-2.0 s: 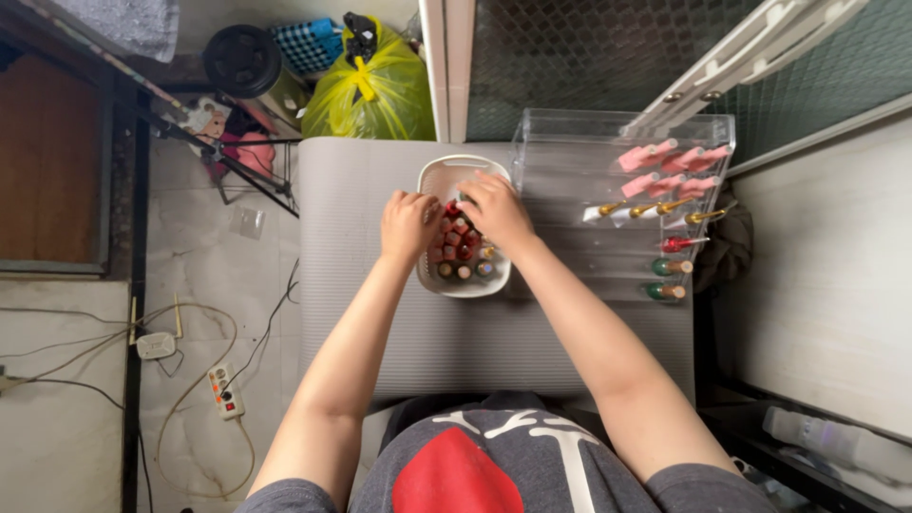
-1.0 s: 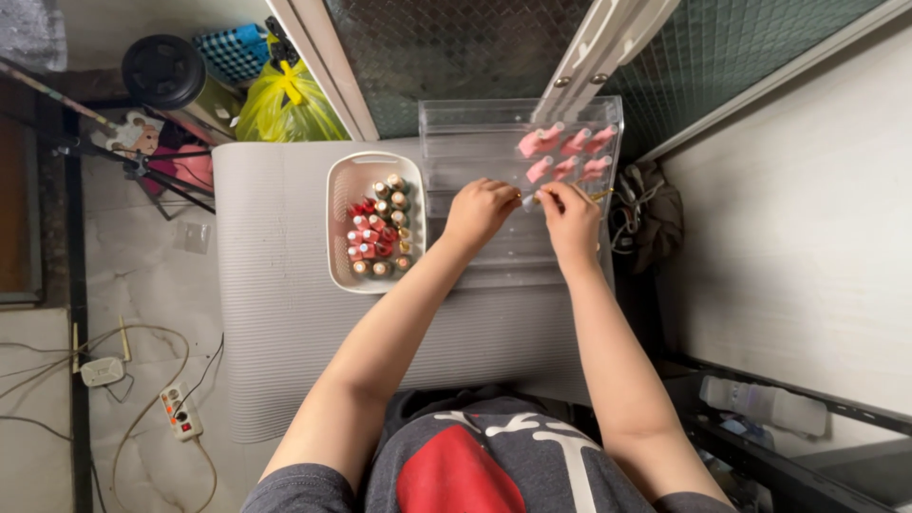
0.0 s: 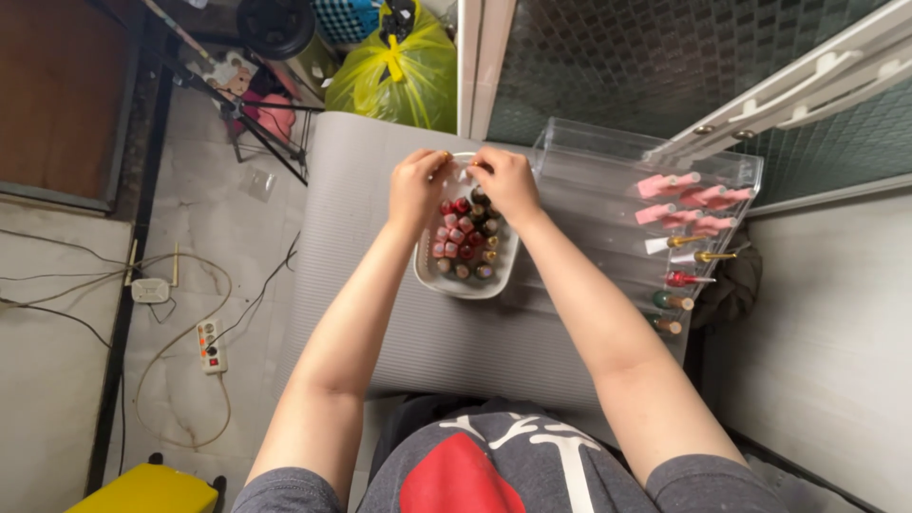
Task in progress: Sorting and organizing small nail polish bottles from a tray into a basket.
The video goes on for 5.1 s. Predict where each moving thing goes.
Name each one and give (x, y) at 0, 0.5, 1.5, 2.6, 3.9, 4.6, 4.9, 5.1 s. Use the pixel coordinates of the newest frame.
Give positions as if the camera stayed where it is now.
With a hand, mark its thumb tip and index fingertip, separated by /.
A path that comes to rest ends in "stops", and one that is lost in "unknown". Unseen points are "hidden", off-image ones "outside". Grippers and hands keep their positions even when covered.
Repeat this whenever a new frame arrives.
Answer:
white nail polish bottle with gold cap: (443, 162) (441, 181) (453, 189) stops
green nail polish bottle with wooden cap: (673, 301) (673, 301) (667, 295) (523, 285) (465, 253) (438, 264) stops
green nail polish bottle with wooden cap: (665, 325) (665, 325) (665, 325) (665, 325) (545, 280) (459, 268) (463, 266) (480, 275)
left hand: (452, 164)/(448, 157) (450, 183)/(447, 178) (600, 283)/(603, 273) (543, 302)/(543, 279) (476, 263)/(470, 250) (445, 271)/(441, 261) (451, 272)/(448, 260) (457, 270)/(452, 258)
right hand: (470, 168)/(473, 164) (462, 180)/(464, 172) (688, 298)/(703, 291) (580, 297)/(588, 280) (553, 276)/(557, 263) (463, 262)/(465, 250) (466, 263)/(465, 249) (507, 260)/(508, 245)

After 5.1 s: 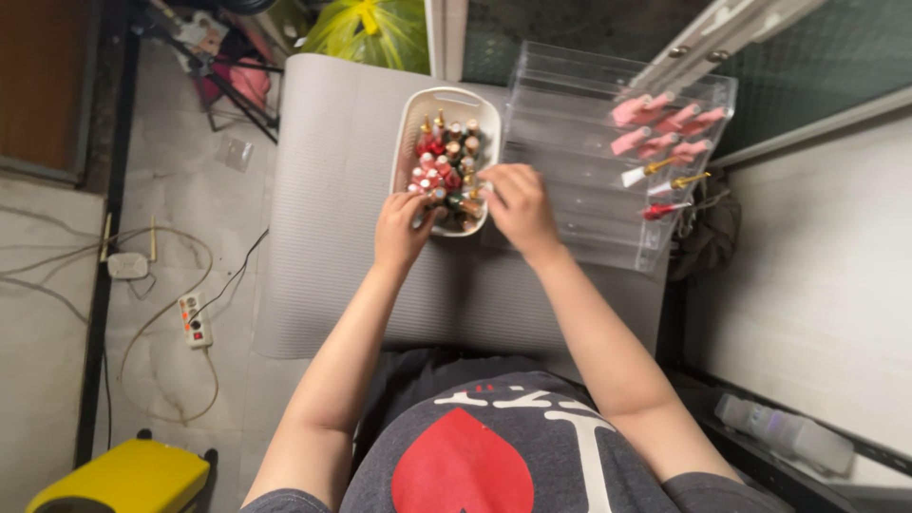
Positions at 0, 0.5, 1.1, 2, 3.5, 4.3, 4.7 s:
white nail polish bottle with long gold cap: (643, 172) (643, 172) (643, 172) (642, 176) (466, 195) stops
white nail polish bottle with long gold cap: (675, 184) (675, 184) (675, 184) hidden (663, 186) (476, 176) (471, 193)
red nail polish bottle: (658, 211) (662, 213) (499, 175) (470, 188) (470, 188) hidden hidden
left hand: (434, 212)/(429, 198) (433, 203)/(427, 191) (457, 220)/(457, 201) (448, 215)/(446, 200) (457, 214)/(456, 200) (449, 215)/(438, 202) (446, 217)/(440, 203)
right hand: (482, 193)/(482, 176) (670, 206)/(699, 198) (510, 174)/(518, 167) (649, 165)/(685, 161) (658, 176)/(676, 178) (493, 174)/(497, 167) (517, 190)/(520, 185)

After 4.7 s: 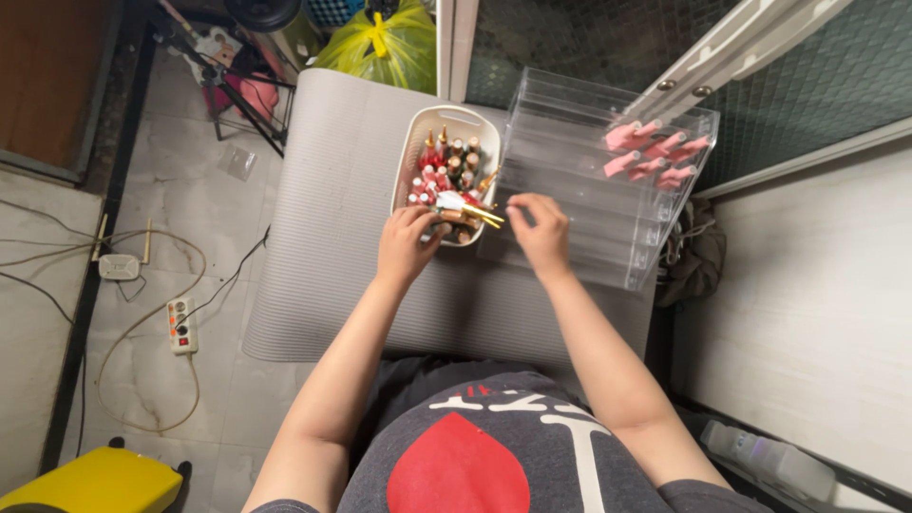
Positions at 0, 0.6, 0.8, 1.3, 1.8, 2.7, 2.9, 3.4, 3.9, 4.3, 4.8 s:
pink nail polish bottle: (620, 164) (617, 168) (568, 161) (475, 192) (471, 194) (471, 194) (471, 194) (471, 194) hidden hidden hidden
pink nail polish bottle: (620, 135) (620, 135) (620, 135) (620, 135) (616, 139) (456, 190) (456, 190) (456, 190) hidden hidden hidden
pink nail polish bottle: (641, 134) (641, 134) (641, 134) (641, 134) (641, 134) (641, 134) (641, 134) (606, 133) (460, 196) stops
pink nail polish bottle: (646, 168) (646, 168) (646, 168) (646, 168) (646, 168) (646, 168) (646, 168) (646, 168) (646, 168) (646, 168) (571, 161)
right hand: (512, 207)/(515, 201) (617, 167)/(624, 157) (575, 160)/(582, 153) (487, 194)/(492, 188) (617, 139)/(631, 114) (495, 190)/(500, 184) (568, 150)/(578, 136) (616, 131)/(616, 122) (470, 206)/(474, 200) (611, 180)/(623, 166) (578, 167)/(583, 162)

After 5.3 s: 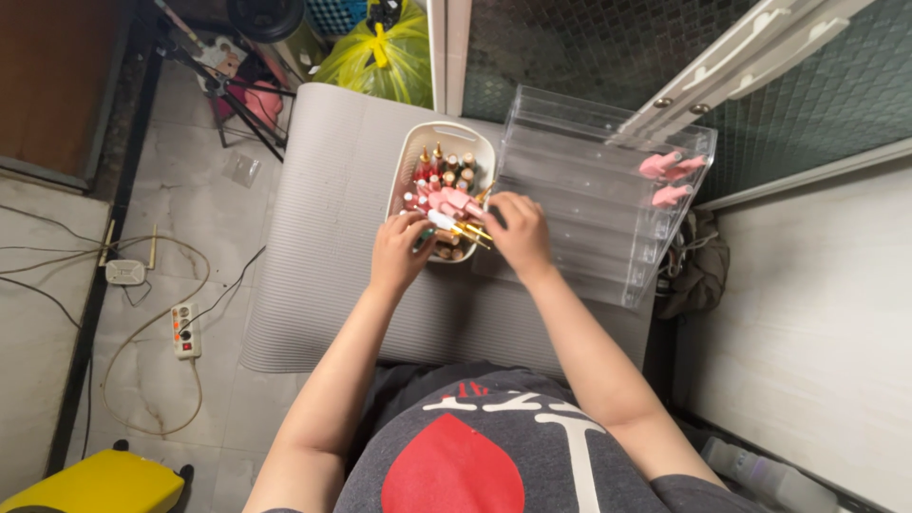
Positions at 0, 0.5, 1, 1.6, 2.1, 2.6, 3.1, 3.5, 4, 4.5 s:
pink nail polish bottle: (658, 164) (656, 164) (565, 160) (427, 213) stops
pink nail polish bottle: (670, 195) (670, 195) (670, 195) (670, 195) (667, 195) (562, 181) (469, 212) stops
pink nail polish bottle: (685, 167) (685, 167) (685, 167) (685, 167) (685, 167) (685, 167) (685, 167) (685, 167) (674, 181) (603, 201)
left hand: (434, 238)/(431, 225) (442, 238)/(439, 224) (435, 240)/(433, 225) (434, 239)/(431, 227) (447, 237)/(444, 223) (442, 244)/(440, 229) (441, 253)/(436, 235) (449, 250)/(444, 235) (454, 253)/(450, 237) (432, 281)/(432, 265)
right hand: (484, 214)/(491, 203) (651, 163)/(674, 141) (576, 166)/(581, 162) (483, 205)/(489, 199) (664, 196)/(682, 179) (568, 188)/(573, 187) (480, 209)/(485, 203) (631, 194)/(644, 178) (676, 174)/(672, 167) (607, 202)/(611, 195)

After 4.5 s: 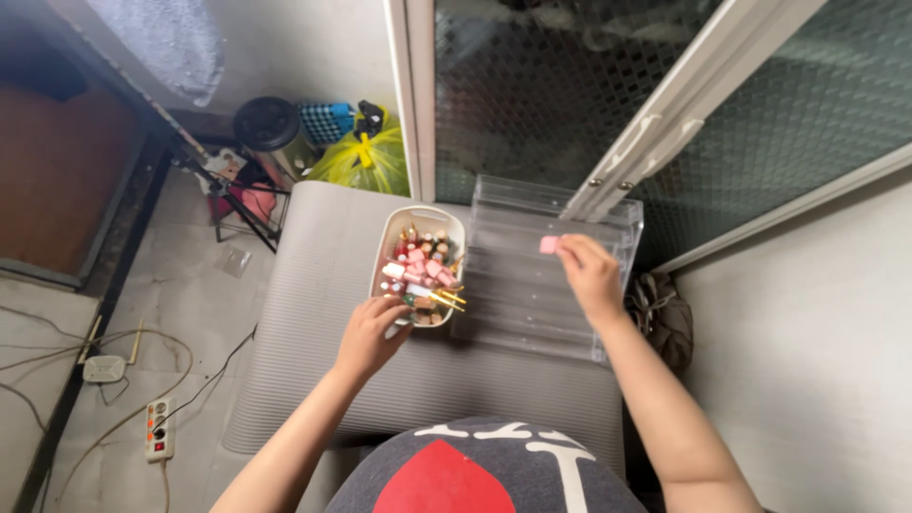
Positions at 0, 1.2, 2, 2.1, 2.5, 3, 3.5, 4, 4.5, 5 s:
pink nail polish bottle: (553, 245) (443, 291) (443, 291) (443, 291) (443, 291) (443, 291) (451, 277) (525, 333) (573, 352) (583, 356)
left hand: (409, 326)/(408, 310) (416, 326)/(410, 305) (425, 353)/(418, 323) (426, 361)/(418, 331) (425, 365)/(418, 335) (413, 354)/(410, 324) (410, 348)/(409, 320) (420, 342)/(420, 318) (441, 347)/(442, 327) (457, 312)/(457, 298)
right hand: (559, 247)/(562, 242) (468, 323)/(474, 295) (492, 363)/(502, 330) (492, 369)/(501, 334) (494, 368)/(504, 337) (474, 303)/(483, 291) (470, 279)/(477, 276) (541, 330)/(547, 323) (574, 349)/(583, 345) (581, 352)/(589, 344)

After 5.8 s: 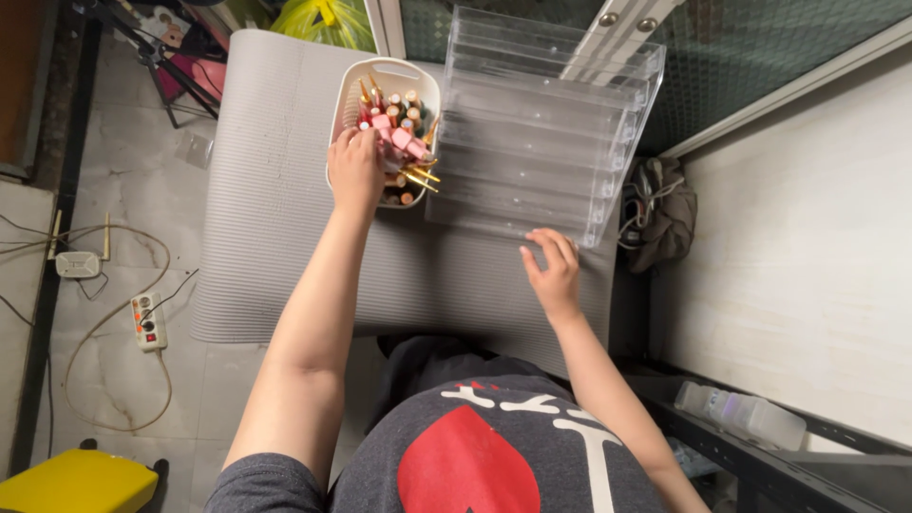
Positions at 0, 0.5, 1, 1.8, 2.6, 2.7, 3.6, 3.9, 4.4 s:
pink nail polish bottle: (365, 133) (422, 183) (515, 245) (543, 246) (548, 253) (547, 251) hidden hidden hidden
pink nail polish bottle: (408, 143) (408, 143) (408, 143) (408, 143) (406, 139) (407, 139) (514, 242) (534, 247) (531, 249)
left hand: (372, 151)/(373, 132) (425, 190)/(430, 176) (509, 257)/(507, 237) (474, 258)/(465, 235) (414, 158)/(423, 144) (415, 153)/(422, 145) (508, 256)/(516, 240) (492, 250)/(491, 225) (436, 202)/(436, 187)
right hand: (524, 248)/(530, 238) (503, 243)/(514, 222) (511, 255)/(517, 235) (533, 247)/(547, 246) (520, 250)/(538, 239) (520, 252)/(537, 241) (509, 256)/(520, 230) (527, 254)/(535, 240) (524, 253)/(531, 239)

